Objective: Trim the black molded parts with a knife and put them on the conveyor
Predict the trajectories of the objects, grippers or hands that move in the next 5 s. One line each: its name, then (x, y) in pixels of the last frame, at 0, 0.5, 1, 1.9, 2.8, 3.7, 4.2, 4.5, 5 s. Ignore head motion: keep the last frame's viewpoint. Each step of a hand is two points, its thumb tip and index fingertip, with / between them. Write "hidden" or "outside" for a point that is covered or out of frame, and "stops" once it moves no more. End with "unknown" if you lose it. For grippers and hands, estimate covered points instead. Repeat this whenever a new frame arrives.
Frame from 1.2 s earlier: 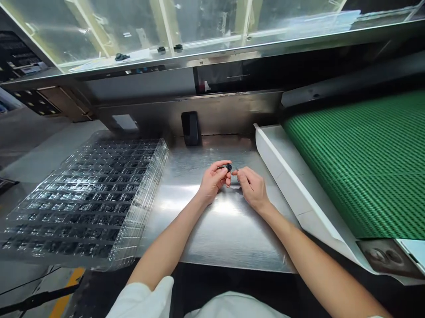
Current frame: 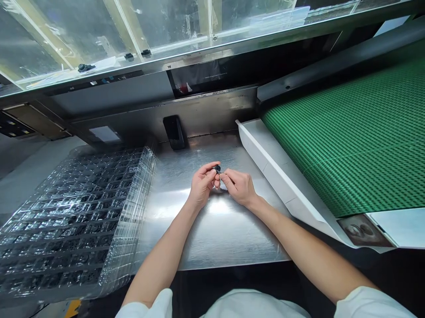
small black molded part: (217, 168) (217, 168) (218, 167) hidden (217, 180) (217, 173) (214, 171) stops
small trimming knife: (222, 176) (222, 174) (224, 173) (207, 203) hidden hidden (230, 174) (218, 176) (219, 177)
left hand: (218, 170)/(219, 163) (218, 171)/(219, 163) (218, 170)/(219, 163) (191, 160)/(189, 163) (221, 164)/(220, 177) (218, 169)/(226, 167) (214, 165)/(215, 168) (210, 165)/(212, 166) (214, 166)/(215, 167)
right hand: (222, 174)/(225, 183) (222, 174)/(227, 184) (222, 173)/(228, 183) (201, 207)/(202, 203) unknown

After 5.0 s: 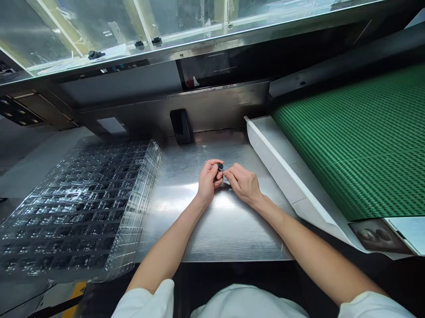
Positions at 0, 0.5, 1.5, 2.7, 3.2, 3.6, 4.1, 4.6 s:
small black molded part: (220, 167) (220, 167) (219, 166) (204, 170) hidden hidden hidden hidden
small trimming knife: (225, 174) (225, 174) (229, 165) (229, 176) stops
left hand: (221, 162)/(222, 164) (221, 162)/(222, 164) (220, 163)/(221, 163) (203, 159)/(204, 166) (195, 165)/(199, 168) (120, 189)/(131, 196) (95, 172)/(97, 170) (117, 149)/(114, 149)
right hand: (226, 172)/(226, 177) (226, 171)/(228, 178) (231, 167)/(229, 174) (222, 177)/(224, 174) (220, 179)/(224, 174) unknown

